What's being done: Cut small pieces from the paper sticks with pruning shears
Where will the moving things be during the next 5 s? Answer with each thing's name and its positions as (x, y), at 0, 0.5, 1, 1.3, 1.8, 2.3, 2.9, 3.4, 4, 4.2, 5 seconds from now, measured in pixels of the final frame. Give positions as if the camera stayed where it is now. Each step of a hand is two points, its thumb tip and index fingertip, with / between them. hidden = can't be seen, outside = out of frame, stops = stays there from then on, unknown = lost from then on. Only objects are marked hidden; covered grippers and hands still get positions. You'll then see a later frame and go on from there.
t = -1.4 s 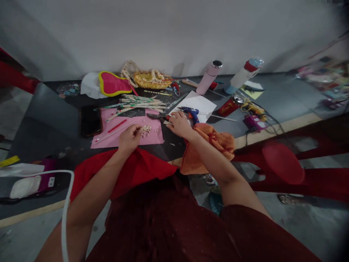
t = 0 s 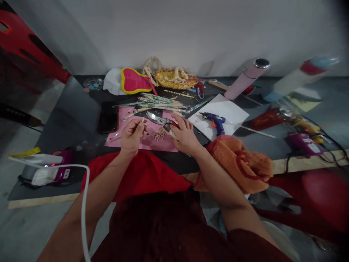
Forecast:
pruning shears: (166, 123) (177, 116) (179, 114) (186, 112) (172, 120) (164, 124) (163, 125) stops
short paper stick: (144, 122) (156, 134) (159, 159) (158, 138) (148, 121) (147, 122) (147, 124) (147, 129) hidden hidden hidden
red cloth: (136, 173) (136, 173) (124, 178) (119, 177) stops
left hand: (143, 123)/(145, 122) (157, 137)/(159, 134) (153, 160)/(158, 160) (156, 142)/(159, 140) (149, 122)/(150, 122) (150, 124)/(151, 125) (150, 125)/(150, 128) (151, 128)/(150, 134) (154, 132)/(154, 135) (155, 135)/(154, 135) (153, 130)/(154, 133)
right hand: (176, 138)/(167, 127) (177, 129)/(173, 119) (178, 127)/(176, 118) (182, 124)/(181, 118) (173, 132)/(171, 121) (173, 138)/(165, 126) (172, 138)/(166, 127) (171, 137)/(166, 121) (175, 139)/(167, 119) (173, 137)/(166, 121) (175, 138)/(168, 119)

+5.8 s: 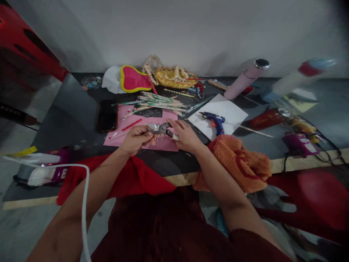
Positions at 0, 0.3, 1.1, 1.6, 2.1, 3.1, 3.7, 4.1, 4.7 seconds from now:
pruning shears: (165, 129) (163, 130) (164, 129) (163, 131) (162, 132) (179, 118) (183, 120) stops
left hand: (157, 134)/(156, 136) (156, 136)/(155, 139) (155, 134)/(156, 139) (155, 136)/(154, 140) (152, 138)/(152, 142) (159, 135)/(161, 136) (158, 141)/(161, 140) (158, 136)/(159, 135) (158, 133)/(158, 133)
right hand: (175, 138)/(167, 120) (172, 139)/(165, 121) (173, 139)/(166, 120) (172, 140)/(164, 122) (172, 140)/(164, 124) (177, 126)/(182, 115) (163, 138)/(164, 146) (172, 131)/(169, 139) (168, 134)/(161, 133)

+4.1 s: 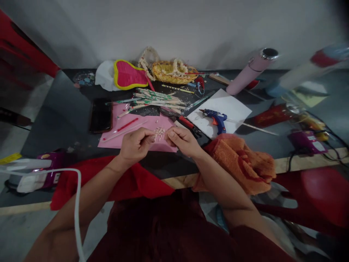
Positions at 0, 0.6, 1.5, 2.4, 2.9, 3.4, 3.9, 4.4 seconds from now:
left hand: (153, 137)/(155, 136) (153, 134)/(154, 133) (156, 137)/(156, 136) (157, 138)/(159, 137) (151, 131)/(152, 130) (155, 134)/(155, 133) (161, 138)/(159, 139) (161, 139)/(160, 140)
right hand: (168, 133)/(165, 140) (164, 134)/(158, 134) (161, 138)/(159, 135) (174, 124)/(175, 128) (175, 126)/(173, 124) (168, 133)/(164, 133) (163, 138)/(162, 133) (164, 138)/(160, 129)

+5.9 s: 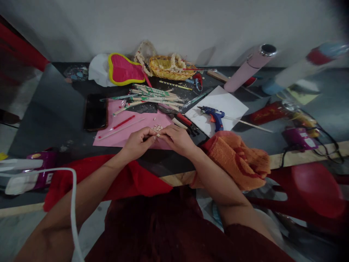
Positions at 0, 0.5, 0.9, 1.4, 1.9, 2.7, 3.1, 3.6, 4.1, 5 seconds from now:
pruning shears: (179, 118) (179, 118) (179, 118) (179, 118) (174, 115) (171, 114) (158, 123) (157, 125) (155, 128) (156, 130)
short paper stick: (158, 135) (157, 135) (158, 135) (150, 130) (148, 127) (145, 123) (141, 122) (144, 126) (144, 131) hidden
left hand: (157, 137)/(157, 137) (156, 137)/(158, 136) (155, 137)/(159, 137) (154, 132)/(153, 131) (150, 128)/(148, 129) (146, 125)/(145, 125) (143, 124)/(141, 125) (147, 127)/(145, 127) (149, 132)/(147, 131) (148, 135)/(144, 135)
right hand: (160, 136)/(159, 136) (160, 136)/(160, 136) (160, 136)/(158, 136) (169, 126)/(165, 122) (175, 121)/(176, 122) (173, 128)/(169, 117) (171, 135)/(162, 126) (171, 136)/(162, 128) (167, 136)/(160, 118) (166, 139)/(159, 117)

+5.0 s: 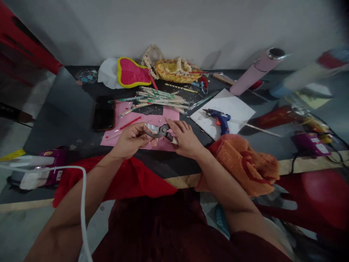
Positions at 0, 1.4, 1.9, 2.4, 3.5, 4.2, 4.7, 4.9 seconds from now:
left hand: (155, 136)/(151, 136) (154, 130)/(155, 132) (155, 132)/(157, 140) (155, 135)/(155, 143) (153, 131)/(155, 134) (156, 131)/(157, 137) stops
right hand: (172, 141)/(165, 119) (175, 136)/(168, 116) (174, 138)/(167, 118) (174, 138)/(167, 119) (175, 139)/(168, 130) stops

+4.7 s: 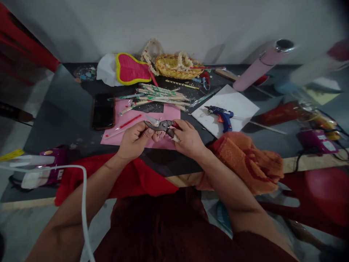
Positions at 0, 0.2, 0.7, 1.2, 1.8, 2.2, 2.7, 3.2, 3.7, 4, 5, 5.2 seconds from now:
right hand: (173, 137)/(169, 133) (174, 136)/(168, 130) (172, 136)/(168, 131) (173, 134)/(169, 130) (175, 136)/(168, 114) (173, 136)/(170, 113) (172, 136)/(169, 120) (172, 137)/(169, 116) (172, 135)/(168, 120) (171, 135)/(169, 119) (171, 138)/(170, 114) (171, 137)/(170, 116)

